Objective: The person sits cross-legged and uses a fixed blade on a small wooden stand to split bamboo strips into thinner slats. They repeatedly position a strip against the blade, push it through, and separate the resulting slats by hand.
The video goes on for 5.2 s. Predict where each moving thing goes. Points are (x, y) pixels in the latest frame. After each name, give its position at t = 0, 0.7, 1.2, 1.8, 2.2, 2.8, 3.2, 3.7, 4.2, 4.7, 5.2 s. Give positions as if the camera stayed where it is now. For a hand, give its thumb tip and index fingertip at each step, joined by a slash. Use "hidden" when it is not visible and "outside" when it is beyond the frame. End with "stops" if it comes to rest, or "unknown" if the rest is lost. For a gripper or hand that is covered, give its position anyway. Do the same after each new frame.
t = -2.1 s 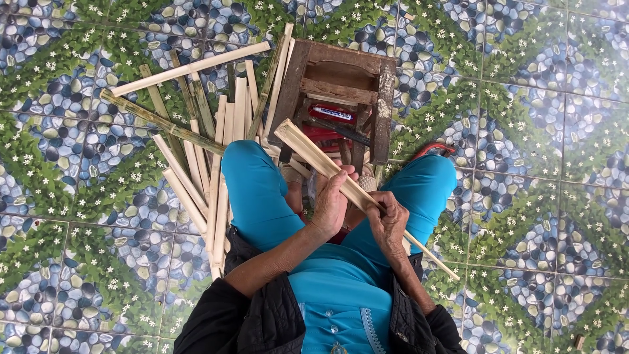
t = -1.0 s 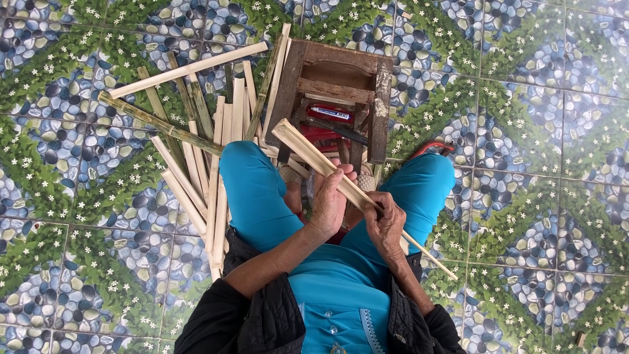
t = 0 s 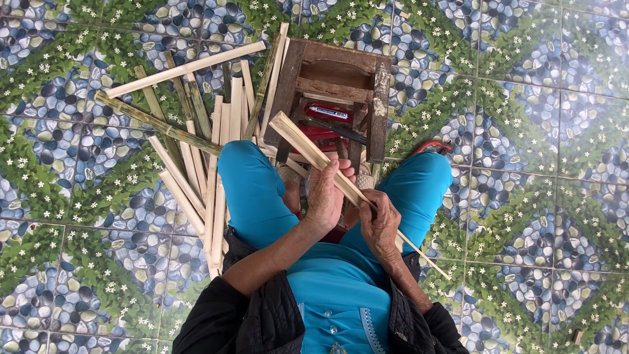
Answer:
pair of long bamboo strips: (350, 189) (348, 190) (348, 191) (347, 193) (348, 191) (350, 190) (350, 180) stops
left hand: (334, 161)/(334, 156) (326, 164)/(330, 157) (323, 165)/(329, 157) (323, 167)/(329, 158) (324, 167)/(329, 158) (317, 162)/(333, 151) (319, 156)/(330, 146) (333, 151)/(329, 149) (336, 152)/(334, 142) (330, 156)/(331, 150) (331, 155)/(331, 148)
right hand: (364, 199)/(361, 196) (360, 202)/(360, 198) (359, 203)/(359, 197) (393, 194)/(383, 187) (390, 196)/(382, 184) (360, 205)/(363, 191) (373, 197)/(368, 189) (385, 195)/(373, 198) (386, 200)/(374, 204) (390, 202)/(377, 207) (369, 212)/(373, 214)

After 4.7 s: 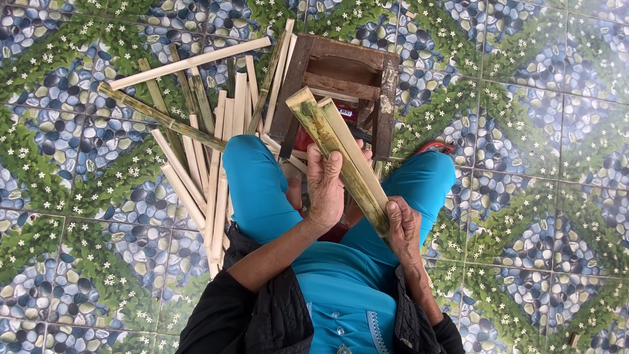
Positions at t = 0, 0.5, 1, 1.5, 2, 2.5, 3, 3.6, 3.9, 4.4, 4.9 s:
pair of long bamboo strips: (354, 174) (354, 174) (359, 172) (358, 173) (357, 174) (356, 174) (353, 172) (352, 172) (352, 168) (334, 140) (320, 134)
left hand: (336, 151)/(337, 146) (338, 151)/(337, 144) (352, 150)/(361, 137) (350, 148)/(348, 135) (339, 150)/(351, 135) (330, 150)/(354, 129) (329, 147)/(351, 144) (333, 147)/(352, 145) (335, 142)/(355, 142) (297, 100)/(326, 97) (246, 74)/(285, 73)
right hand: (393, 200)/(381, 204) (373, 209)/(376, 212) (371, 210)/(384, 218) (377, 207)/(382, 209) (380, 207)/(380, 208) (375, 207)/(376, 202) (373, 213)/(365, 220) (366, 219)/(362, 230) (368, 220)/(362, 224) (388, 219)/(392, 190) (445, 200)/(447, 181)

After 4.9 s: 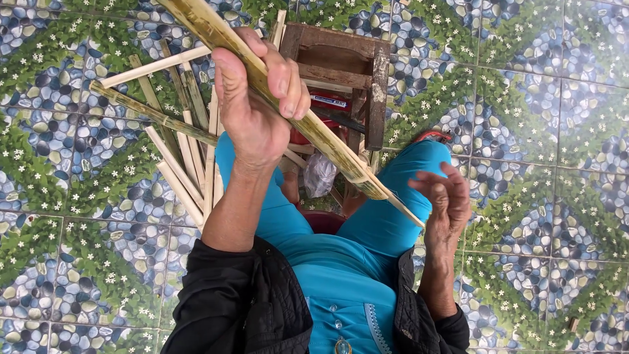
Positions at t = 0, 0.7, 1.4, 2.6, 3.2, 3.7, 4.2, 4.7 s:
pair of long bamboo strips: (305, 121) (321, 125) (346, 142) (355, 161) (354, 161) (354, 160) (353, 155) (323, 108)
left hand: (225, 60)/(265, 58) (285, 94)/(318, 92) (328, 118)/(353, 120) (365, 138)/(372, 122) (363, 138)/(371, 123) (364, 133)/(369, 124) (357, 126)/(365, 124) (270, 72)/(299, 60)
right hand: (438, 187)/(440, 168) (369, 203)/(370, 184) (366, 206)/(358, 206) (383, 205)/(374, 197) (383, 204)/(375, 197) (384, 202)/(376, 196) (385, 198)/(376, 190) (405, 175)/(397, 151)

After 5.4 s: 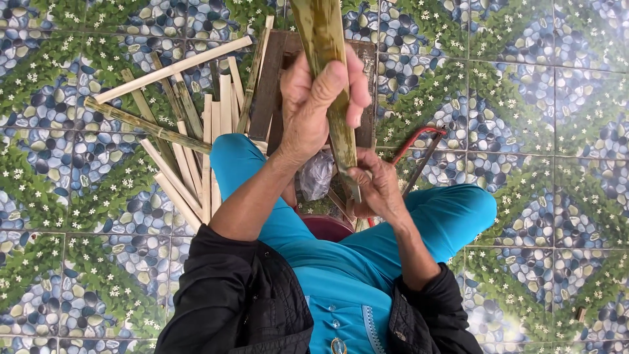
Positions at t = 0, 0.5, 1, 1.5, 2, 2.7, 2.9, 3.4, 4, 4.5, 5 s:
pair of long bamboo strips: (337, 106) (334, 149) (332, 149) (334, 153) (296, 141) (272, 142) (277, 145) (279, 146) (282, 141) (279, 137) (291, 152)
short green bamboo piece: hidden hidden hidden hidden hidden hidden hidden hidden (312, 102) (312, 101) (340, 117)
left hand: (337, 72)/(355, 73) (337, 129)/(356, 137) (343, 142)/(355, 138) (347, 146)/(356, 144) (312, 135)/(318, 126) (270, 132)/(288, 127) (275, 130)/(292, 125) (284, 133)/(296, 127) (289, 146)/(302, 131) (283, 135)/(301, 127) (284, 137)/(311, 146)
right hand: (349, 168)/(345, 158) (378, 144)/(366, 126) (343, 117)/(338, 98) (344, 124)/(347, 98) (363, 111)/(350, 105) (309, 117)/(314, 102) (305, 93)/(316, 80) (308, 106)/(321, 93) (324, 102)/(325, 98) (313, 110)/(324, 102) (349, 140)/(348, 125)

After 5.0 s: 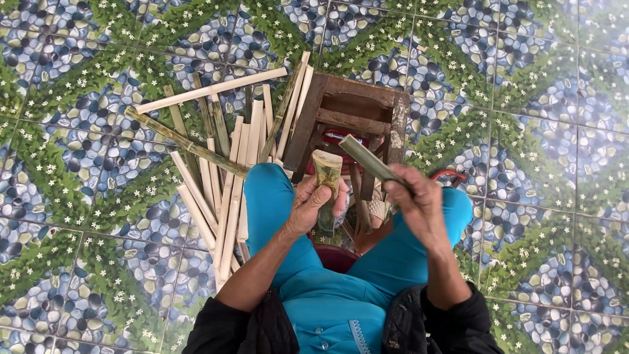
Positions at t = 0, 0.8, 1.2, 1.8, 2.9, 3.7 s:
pair of long bamboo strips: (326, 194) (332, 196) (334, 196) (324, 202) (329, 207) (322, 208)
short green bamboo piece: (375, 164) (385, 179) (388, 173) (371, 194) (337, 172) (363, 200)
left hand: (322, 179)/(346, 189) (340, 198)/(351, 197) (341, 190)/(354, 188) (343, 202)/(337, 208) (353, 221)/(347, 198) (336, 206)/(344, 198)
right hand: (382, 187)/(382, 173) (412, 201)/(401, 176) (416, 193)/(400, 164) (397, 217)/(379, 189) (319, 208)/(330, 197) (387, 224)/(373, 194)

